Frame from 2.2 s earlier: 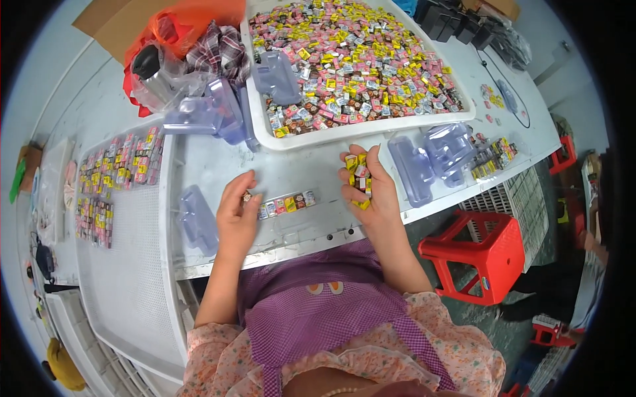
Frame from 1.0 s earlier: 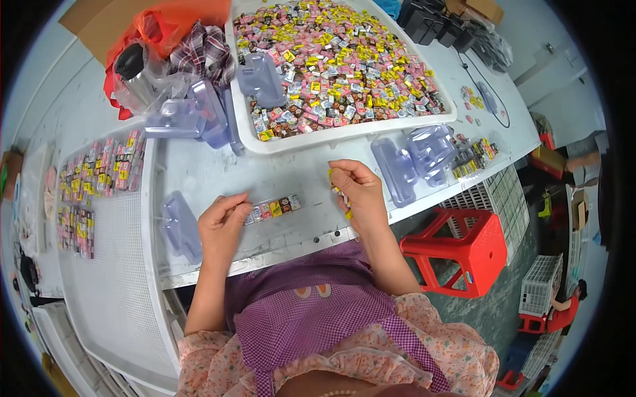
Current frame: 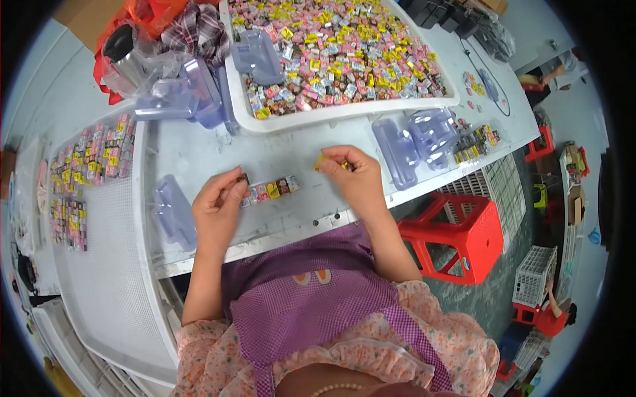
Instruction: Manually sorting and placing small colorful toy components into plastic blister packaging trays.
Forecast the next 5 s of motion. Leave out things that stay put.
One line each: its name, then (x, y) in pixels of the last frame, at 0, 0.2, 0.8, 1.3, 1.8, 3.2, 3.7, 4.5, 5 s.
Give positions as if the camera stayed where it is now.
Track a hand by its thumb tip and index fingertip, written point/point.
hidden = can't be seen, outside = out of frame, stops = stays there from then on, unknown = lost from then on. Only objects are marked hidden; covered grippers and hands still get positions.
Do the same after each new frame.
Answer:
handful of small colorful toy cartons: (346, 166) (359, 157) (326, 173) (323, 173) (321, 174) (309, 176) (338, 184) (334, 193) (333, 198)
brown toy carton: (242, 179) (246, 169) (253, 177) (282, 181) hidden (279, 187) (240, 180) (275, 196) (294, 205)
yellow toy carton: (321, 162) (332, 155) (300, 173) hidden hidden hidden (303, 176) stops
left hand: (240, 185)/(238, 169) (242, 178)/(239, 162) (252, 184)/(252, 171) (272, 200)/(281, 187) (291, 209)/(293, 182) (272, 197)/(279, 173) (248, 192)/(242, 172) (251, 209)/(256, 191) (287, 214)/(292, 202)
right hand: (320, 163)/(320, 152) (330, 155)/(329, 147) (306, 174)/(304, 165) (303, 179)/(300, 169) (303, 175)/(304, 168) (302, 189)/(289, 176) (316, 179)/(312, 172) (296, 186)/(288, 176) (310, 193)/(307, 184)

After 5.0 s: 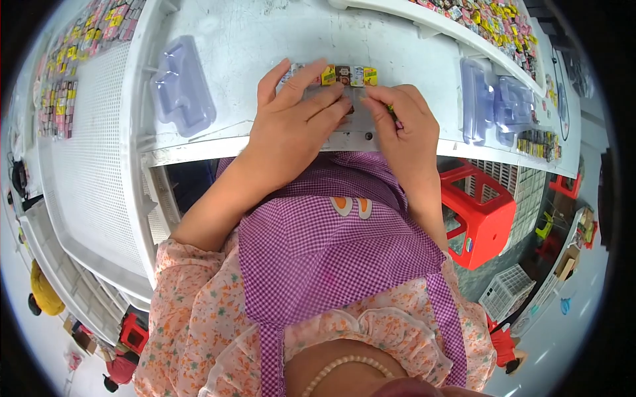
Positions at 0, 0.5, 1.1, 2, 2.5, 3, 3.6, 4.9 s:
handful of small colorful toy cartons: (396, 119) (409, 109) (423, 99) (383, 71) (382, 89) (373, 103) (405, 101) (388, 118)
brown toy carton: (349, 109) (344, 97) stops
yellow toy carton with white flap: hidden hidden hidden (345, 66) (337, 76) (329, 94) hidden (329, 94)
left hand: (331, 118)/(343, 106) (327, 110)/(340, 95) (338, 112)/(353, 78) (351, 74)/(354, 58) (313, 64)/(329, 47) (325, 104)/(335, 86) (308, 110)/(328, 94) (292, 106)/(297, 87)
right hand: (369, 102)/(370, 91) (360, 115)/(358, 101) (445, 72)/(423, 55) (424, 52)/(391, 37) (337, 88)/(347, 70) (335, 105)/(341, 81) (373, 93)/(382, 78) (388, 88)/(378, 65)

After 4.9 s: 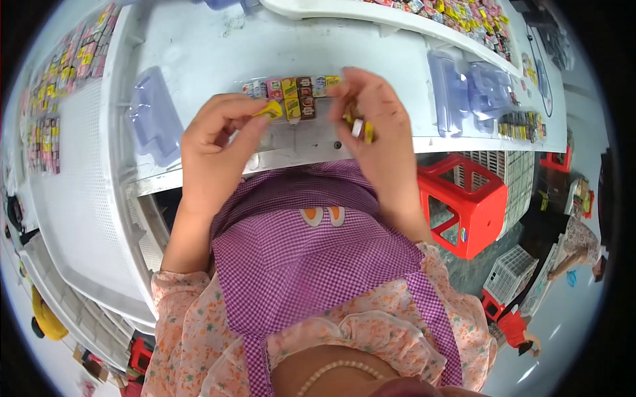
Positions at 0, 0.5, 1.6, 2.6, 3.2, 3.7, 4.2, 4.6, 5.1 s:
handful of small colorful toy cartons: (360, 125) (380, 109) hidden hidden hidden hidden hidden hidden hidden
yellow toy carton: (270, 110) (265, 100) (285, 111) (291, 110) (291, 111) (289, 115) (286, 114) (283, 114) (280, 114)
pink toy carton: hidden hidden hidden hidden (301, 115) (305, 115) (305, 86) (298, 96) (368, 65)
left hand: (263, 123)/(266, 103) (262, 114)/(269, 89) (276, 128)/(282, 96) (282, 127)/(288, 97) (282, 128)/(288, 98) (282, 129)/(287, 99) (297, 143)/(296, 109) (296, 149)/(299, 111) (256, 117)/(260, 84)
right hand: (356, 95)/(346, 71) (349, 95)/(345, 83) (309, 119)/(306, 106) (311, 117)/(308, 101) (311, 124)/(311, 110) (314, 123)/(305, 103) (318, 89)/(309, 74) (309, 97)/(301, 86) (372, 71)/(375, 54)

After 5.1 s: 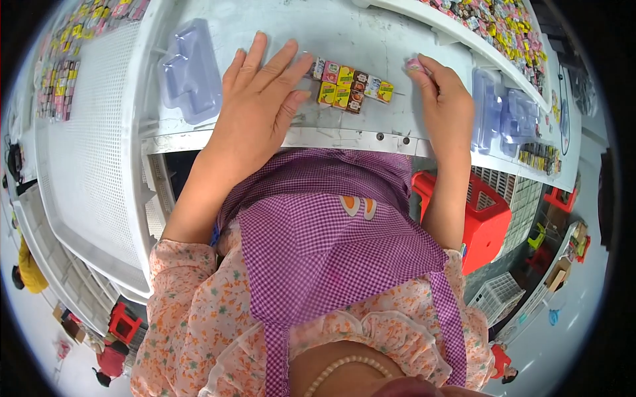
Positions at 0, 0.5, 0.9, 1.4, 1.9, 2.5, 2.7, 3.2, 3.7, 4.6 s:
yellow toy carton: (346, 76) hidden hidden hidden (361, 82) (361, 78) (361, 78) (361, 78) (361, 78) hidden
left hand: (298, 92)/(308, 60) (297, 94)/(309, 63) (303, 97)/(309, 64) (305, 97)/(311, 62) (307, 103)/(326, 65) (306, 102)/(327, 70) (309, 101)/(329, 71) (312, 102)/(328, 72) (312, 103)/(328, 72) (329, 129)/(331, 77)
right hand: (416, 72)/(421, 56) (324, 78)/(327, 58) (325, 78)/(335, 68) (329, 78)/(334, 74) (377, 94)/(377, 71) (333, 106)/(334, 92) (337, 107)/(338, 94) (338, 107)/(336, 94) (340, 109)/(336, 95) (348, 101)/(342, 72)

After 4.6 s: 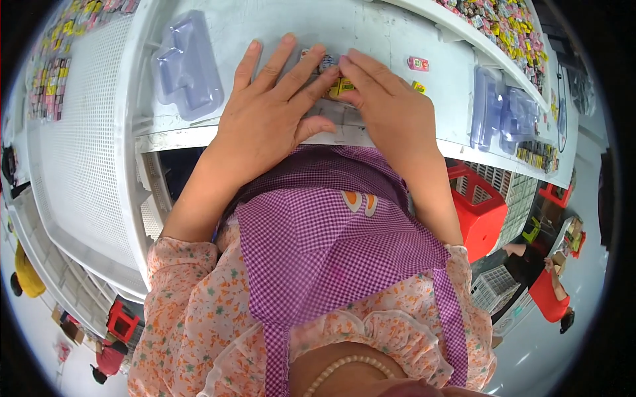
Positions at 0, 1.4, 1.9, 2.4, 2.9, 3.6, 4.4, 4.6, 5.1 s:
pink toy carton: (418, 64) (418, 64) (418, 64) (418, 64) (418, 64) (396, 64) (343, 71) (350, 75) (344, 65)
left hand: (331, 124)/(333, 71) (326, 124)/(342, 69) (325, 125)/(348, 72) (325, 123)/(346, 71) (329, 126)/(341, 75) (323, 114)/(341, 72) (325, 108)/(336, 73) (324, 106)/(337, 71) (324, 105)/(331, 72)
right hand: (350, 95)/(345, 66) (368, 106)/(370, 74) (367, 106)/(365, 80) (411, 103)/(421, 83) (420, 95)/(428, 76) (395, 71)/(395, 50) (350, 83)/(345, 60) (354, 83)/(348, 63) (349, 81)/(344, 68)

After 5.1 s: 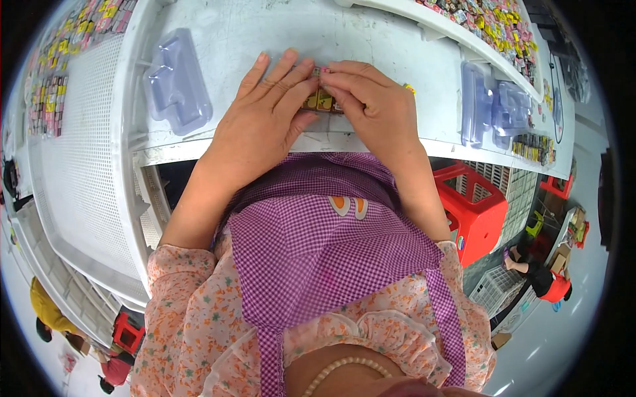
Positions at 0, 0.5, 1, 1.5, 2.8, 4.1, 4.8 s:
white and blue toy carton: hidden hidden hidden hidden hidden (390, 94) (374, 84)
left hand: (310, 114)/(314, 80) (306, 114)/(314, 77) (309, 114)/(313, 81) (309, 115)/(311, 85) (310, 114)/(311, 82) (315, 115)/(340, 82) (336, 116)/(353, 77)
right hand: (333, 88)/(326, 76) (339, 92)/(327, 78) (343, 95)/(329, 80) (347, 99)/(326, 79) (341, 91)/(325, 75) (388, 106)/(397, 88) (377, 97)/(384, 74)

